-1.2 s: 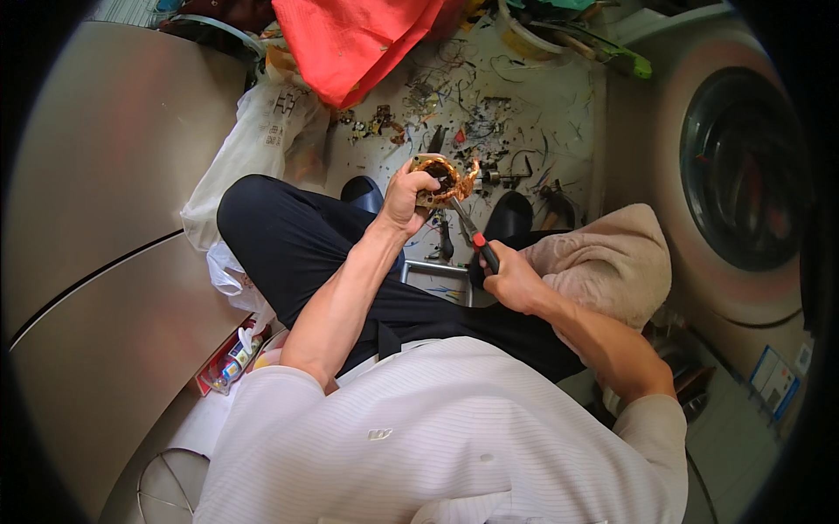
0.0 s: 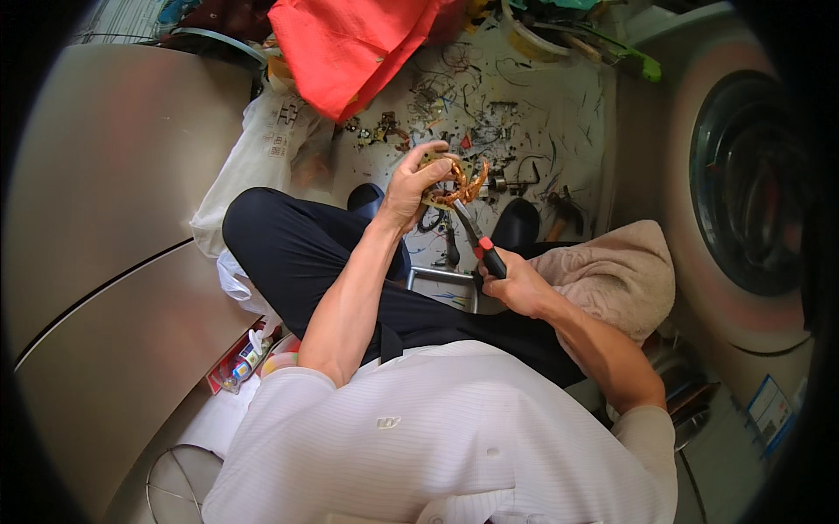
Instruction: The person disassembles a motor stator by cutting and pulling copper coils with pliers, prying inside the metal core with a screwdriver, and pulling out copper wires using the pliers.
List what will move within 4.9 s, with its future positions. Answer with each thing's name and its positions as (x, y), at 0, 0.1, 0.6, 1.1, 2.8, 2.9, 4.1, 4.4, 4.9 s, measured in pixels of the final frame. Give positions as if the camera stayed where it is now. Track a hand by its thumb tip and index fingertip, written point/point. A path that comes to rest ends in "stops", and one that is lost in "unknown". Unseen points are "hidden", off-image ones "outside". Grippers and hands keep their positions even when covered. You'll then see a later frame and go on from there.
pliers with red and black handles: (484, 244) (480, 240) (486, 228) (498, 224) (525, 243) (538, 240) (489, 229) stops
left hand: (445, 158)/(449, 148) (442, 155)/(439, 143) (425, 153)/(443, 172) (440, 174)/(445, 179) (416, 165)/(422, 161) (415, 165)/(421, 161) (444, 187)/(426, 154) (441, 182)/(427, 153) (452, 189)/(429, 157)
right hand: (487, 286)/(485, 273) (485, 280)/(485, 268) (509, 243)/(507, 230) (505, 253)/(511, 235) (503, 269)/(495, 272) (514, 263)/(503, 265) (502, 257)/(508, 249) (487, 262)/(494, 256) (501, 256)/(505, 250)

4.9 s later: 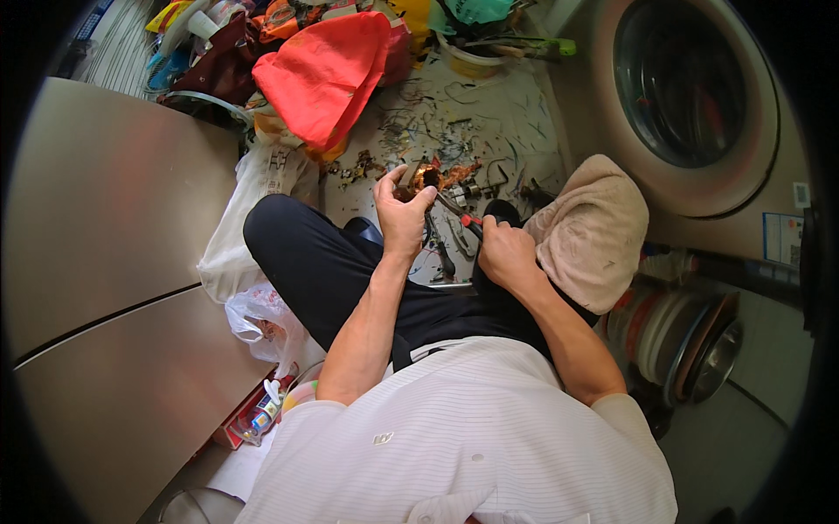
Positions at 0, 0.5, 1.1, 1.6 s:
pliers with red and black handles: (468, 220) (461, 224) (437, 229) (437, 230)
left hand: (431, 188)/(407, 167) (441, 202)/(427, 174) (422, 175)/(394, 176) (405, 169)/(408, 173)
right hand: (490, 242)/(492, 235) (477, 249)/(483, 242) (447, 260)/(450, 257) (452, 260)/(451, 257)

